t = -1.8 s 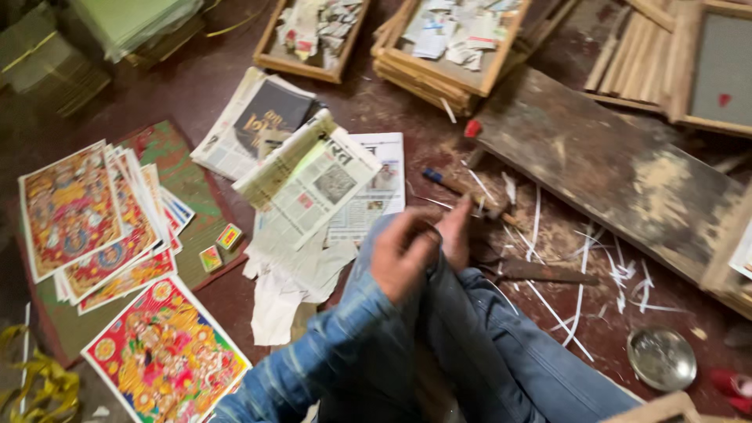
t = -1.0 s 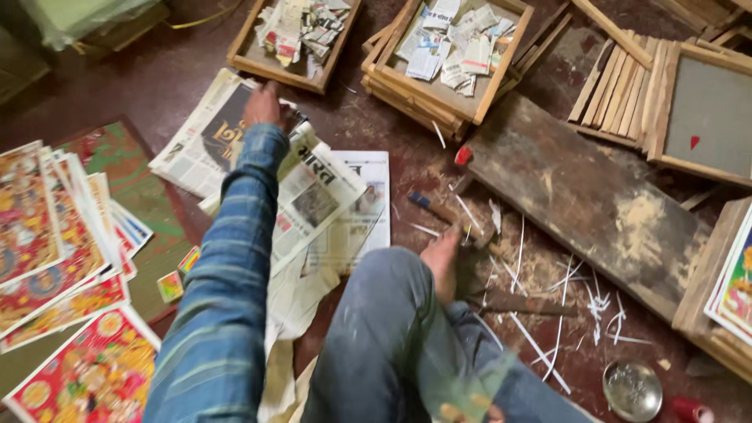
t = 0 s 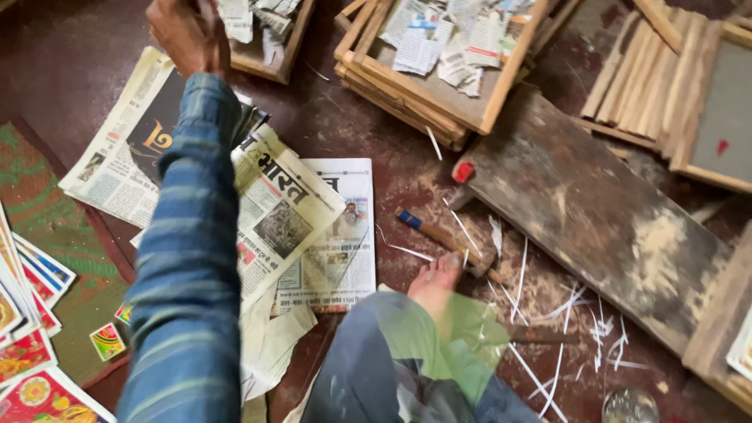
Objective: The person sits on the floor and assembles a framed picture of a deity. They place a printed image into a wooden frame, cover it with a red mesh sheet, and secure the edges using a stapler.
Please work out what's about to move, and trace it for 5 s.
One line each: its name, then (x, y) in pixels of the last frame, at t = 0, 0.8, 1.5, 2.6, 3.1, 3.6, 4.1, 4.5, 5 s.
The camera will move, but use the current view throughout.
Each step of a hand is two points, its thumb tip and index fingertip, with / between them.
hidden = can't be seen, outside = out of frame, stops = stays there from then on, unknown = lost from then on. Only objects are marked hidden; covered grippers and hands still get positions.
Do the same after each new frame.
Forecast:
clear glass pane: (447, 347) (442, 357) (438, 368) (403, 349) (409, 385) hidden hidden hidden hidden
newspaper scrap with red patch: (304, 156) outside hidden hidden outside stops
yellowed newspaper scraps: hidden hidden outside outside (593, 257) outside outside outside outside
right hand: (455, 254)/(448, 258) outside (427, 258)/(436, 245) (435, 282)/(439, 282) outside/(407, 413) outside outside outside outside

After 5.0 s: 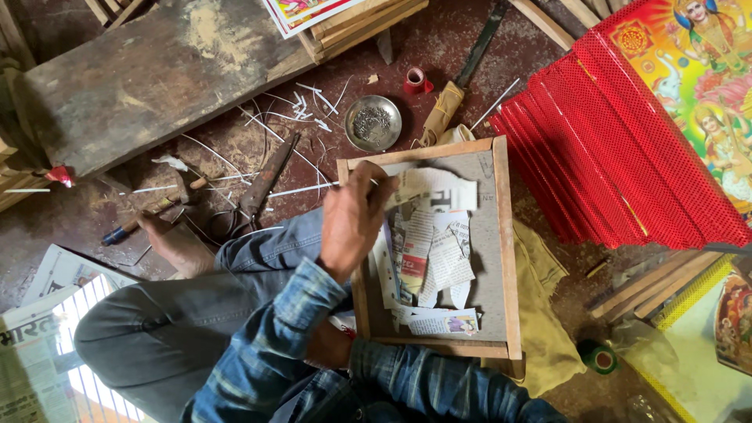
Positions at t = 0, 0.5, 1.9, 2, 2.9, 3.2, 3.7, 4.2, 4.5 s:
red deity print: (308, 12) (308, 12) (308, 12) (308, 12) outside outside (114, 276) (327, 246) (393, 280)
clear glass pane: hidden hidden (227, 386) (246, 331) stops
left hand: (391, 181)/(385, 185) (352, 211)/(360, 217) outside/(84, 401) (118, 421)/(106, 404) (58, 416)/outside (61, 288)/(53, 249) (129, 277)/(98, 239) (253, 326)/(225, 266) (332, 278)/(328, 251)
right hand: (283, 345)/(274, 331) (279, 346)/(270, 333) (268, 337)/(259, 290) (282, 214)/(283, 184) (308, 21)/(292, 16) outside (290, 367)/(303, 313) (506, 243)/(476, 190) (481, 268)/(493, 237)

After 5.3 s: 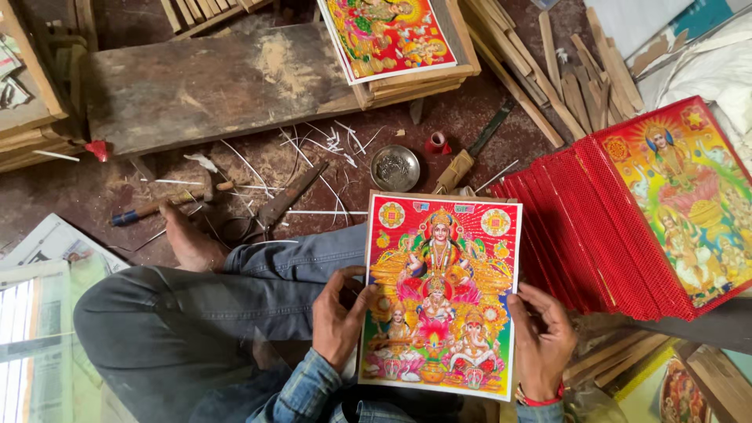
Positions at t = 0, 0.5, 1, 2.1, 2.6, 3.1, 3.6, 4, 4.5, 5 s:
red deity print: (439, 295) (439, 293) (450, 287) (459, 269) (467, 265) (456, 265) (463, 270) (464, 273) (465, 277) (459, 276)
wooden frame with backing: (439, 290) (439, 292) (446, 289) (454, 269) (463, 265) (451, 264) (461, 270) (461, 273) stops
left hand: (374, 287)/(365, 273) (367, 279)/(364, 263) (379, 274)/(376, 261) (382, 252)/(383, 245) (386, 362)/(378, 321) (380, 356)/(373, 320) (382, 359)/(379, 321) (384, 364)/(380, 327) (383, 367)/(379, 331) (311, 368)/(301, 328)
right hand: (513, 300)/(524, 287) (514, 297)/(518, 276) (519, 297)/(525, 277) (525, 291)/(528, 273) (535, 289)/(537, 269) (530, 286)/(530, 267) (533, 290)/(536, 271) (534, 296)/(536, 276) (529, 297)/(535, 277) (545, 295)/(552, 278)

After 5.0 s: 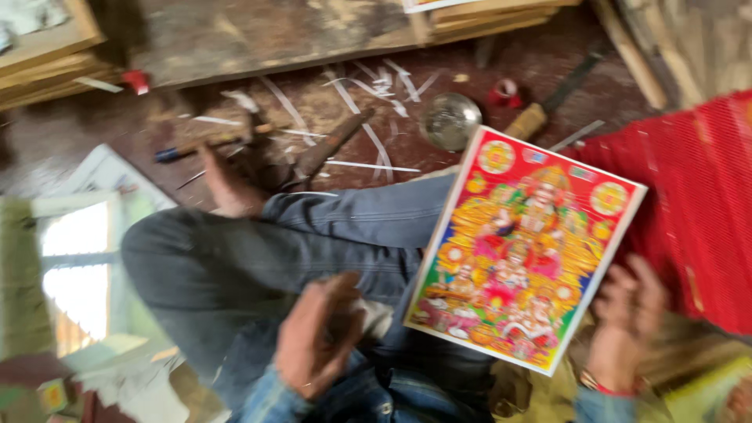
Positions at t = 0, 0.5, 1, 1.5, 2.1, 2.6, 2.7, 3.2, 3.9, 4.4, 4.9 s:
clear glass pane: (381, 274) (381, 274) (214, 278) (550, 261) (539, 254) (529, 248) (527, 249) (524, 245) (530, 247) (521, 247) (512, 250)
left hand: (357, 318)/(351, 277) (81, 359)/(22, 364) (132, 333)/(85, 312) (482, 264)/(461, 194) (487, 257)/(465, 195) (484, 255)/(460, 194) (481, 254)/(462, 194) (472, 247)/(457, 193) (478, 245)/(450, 193) (478, 243)/(456, 192) (437, 281)/(422, 228)
right hand: (628, 282)/(638, 264) (296, 336)/(310, 273) (308, 313)/(327, 249) (575, 326)/(637, 302) (565, 306)/(615, 284) (555, 303)/(613, 283) (551, 304)/(612, 287) (560, 301)/(609, 279) (634, 245)/(653, 219) (628, 192)/(631, 183) (628, 191)/(634, 183)

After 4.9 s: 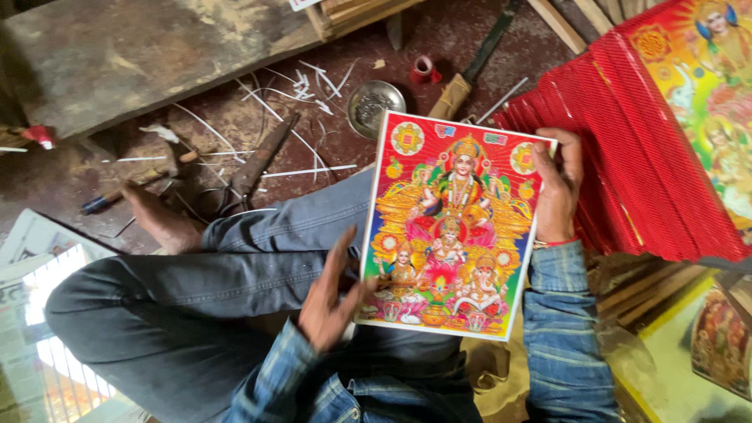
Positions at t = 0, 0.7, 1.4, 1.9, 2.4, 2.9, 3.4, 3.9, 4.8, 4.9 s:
red deity print: (454, 226) (454, 224) (454, 216) (451, 177) (443, 183) (442, 182) (443, 179) (446, 181) stops
wooden frame with backing: (454, 226) (455, 224) (455, 216) (452, 177) (443, 182) (442, 181) (443, 179) (446, 181) stops
clear glass pane: (454, 226) (452, 225) (450, 218) (445, 182) stops
left hand: (370, 281)/(347, 229) (359, 330)/(351, 283) (352, 326)/(348, 291) (323, 261)/(319, 238) (322, 254)/(317, 237) (318, 253)/(314, 235) (319, 250)/(315, 234) (322, 250)/(319, 236) (336, 241)/(325, 213) (338, 238)/(330, 212)
right hand: (538, 145)/(543, 136) (538, 145)/(544, 137) (539, 143)/(544, 136) (558, 126)/(565, 118) (555, 141)/(559, 134) (558, 135)/(562, 128) (555, 136)/(562, 123) (563, 168)/(566, 143) (518, 207)/(531, 184) (517, 207)/(530, 184)

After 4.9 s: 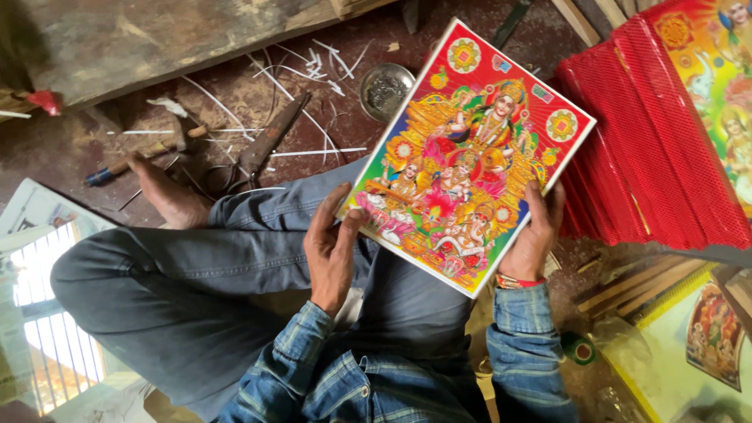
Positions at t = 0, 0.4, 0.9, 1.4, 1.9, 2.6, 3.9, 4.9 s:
red deity print: (465, 159) (465, 159) (460, 165) (454, 229) (438, 277) (449, 277) (439, 272) (441, 289)
wooden frame with backing: (465, 159) (465, 159) (460, 165) (454, 229) (438, 277) (449, 277) (439, 272) (441, 289)
clear glass pane: (465, 159) (465, 159) (460, 165) (454, 229) (438, 277) (449, 277) (439, 272) (441, 289)
left hand: (356, 212)/(348, 187) (355, 214)/(346, 190) (356, 210)/(349, 185) (343, 187)/(356, 165) (373, 200)/(387, 188) (365, 214)/(378, 198) (348, 214)/(346, 186) (342, 133)/(348, 109)
right hand: (534, 187)/(547, 166) (543, 184)/(563, 160) (528, 94)/(537, 63) (565, 218)/(576, 190) (526, 306)/(539, 286) (553, 236)/(565, 212) (542, 227)/(552, 205) (547, 230)/(545, 216)

